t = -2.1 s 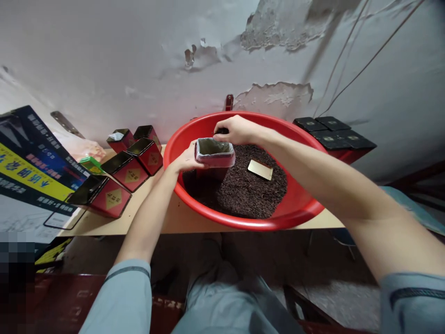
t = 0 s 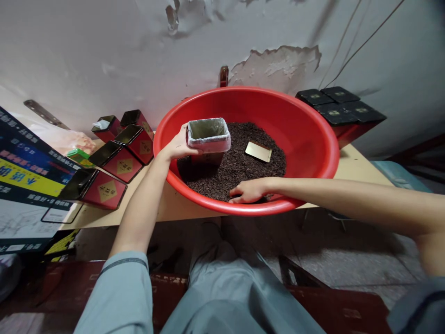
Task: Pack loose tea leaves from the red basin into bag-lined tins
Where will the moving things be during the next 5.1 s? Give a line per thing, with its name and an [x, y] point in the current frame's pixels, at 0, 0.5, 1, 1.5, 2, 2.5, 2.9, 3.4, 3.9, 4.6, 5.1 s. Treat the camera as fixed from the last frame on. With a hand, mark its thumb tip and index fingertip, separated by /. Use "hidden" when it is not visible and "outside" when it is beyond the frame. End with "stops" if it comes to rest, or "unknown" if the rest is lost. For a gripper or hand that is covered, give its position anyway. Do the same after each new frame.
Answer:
right hand: [229, 205]/[230, 202] [229, 179]/[233, 179] [210, 118]/[211, 117] [194, 124]/[196, 119] [227, 153]/[227, 145] [217, 184]/[223, 165] [220, 200]/[215, 182] [227, 181]/[221, 174] [205, 119]/[209, 112] [200, 114]/[206, 117] [233, 194]/[231, 187]

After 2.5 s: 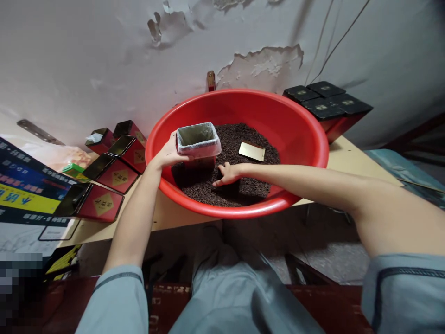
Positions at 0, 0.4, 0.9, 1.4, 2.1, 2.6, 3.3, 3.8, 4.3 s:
right hand: [212, 188]/[217, 168] [215, 204]/[210, 186] [219, 184]/[214, 178] [192, 126]/[197, 118] [186, 122]/[193, 123] [227, 197]/[226, 189] [225, 210]/[225, 193] [227, 212]/[230, 202] [224, 211]/[229, 204]

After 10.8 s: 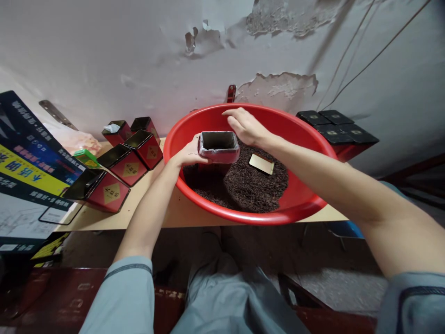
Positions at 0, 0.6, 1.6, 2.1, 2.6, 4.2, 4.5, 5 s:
right hand: [228, 118]/[221, 115] [228, 201]/[234, 194] [231, 213]/[233, 204] [234, 193]/[235, 190] [245, 136]/[257, 146] [207, 131]/[215, 135] [210, 132]/[211, 131] [229, 180]/[229, 167]

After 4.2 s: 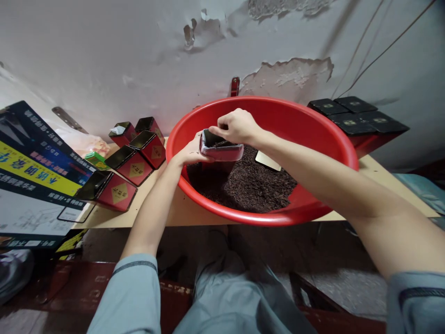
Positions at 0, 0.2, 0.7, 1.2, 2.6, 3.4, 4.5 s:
right hand: [209, 129]/[217, 133] [211, 130]/[213, 129] [234, 178]/[235, 165] unknown

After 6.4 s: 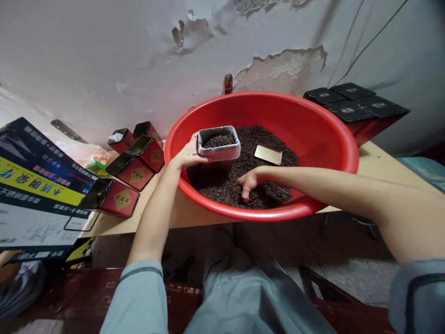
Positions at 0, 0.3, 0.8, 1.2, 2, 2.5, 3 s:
handful of dark tea leaves: [252, 192] [258, 170] [256, 118] [212, 134] [218, 140] [214, 141] [218, 139]
right hand: [247, 204]/[238, 195] [249, 179]/[237, 171] [236, 130]/[244, 128] [209, 142]/[202, 131] [219, 138]/[214, 141] [219, 142]/[212, 145] [245, 146]/[238, 125]

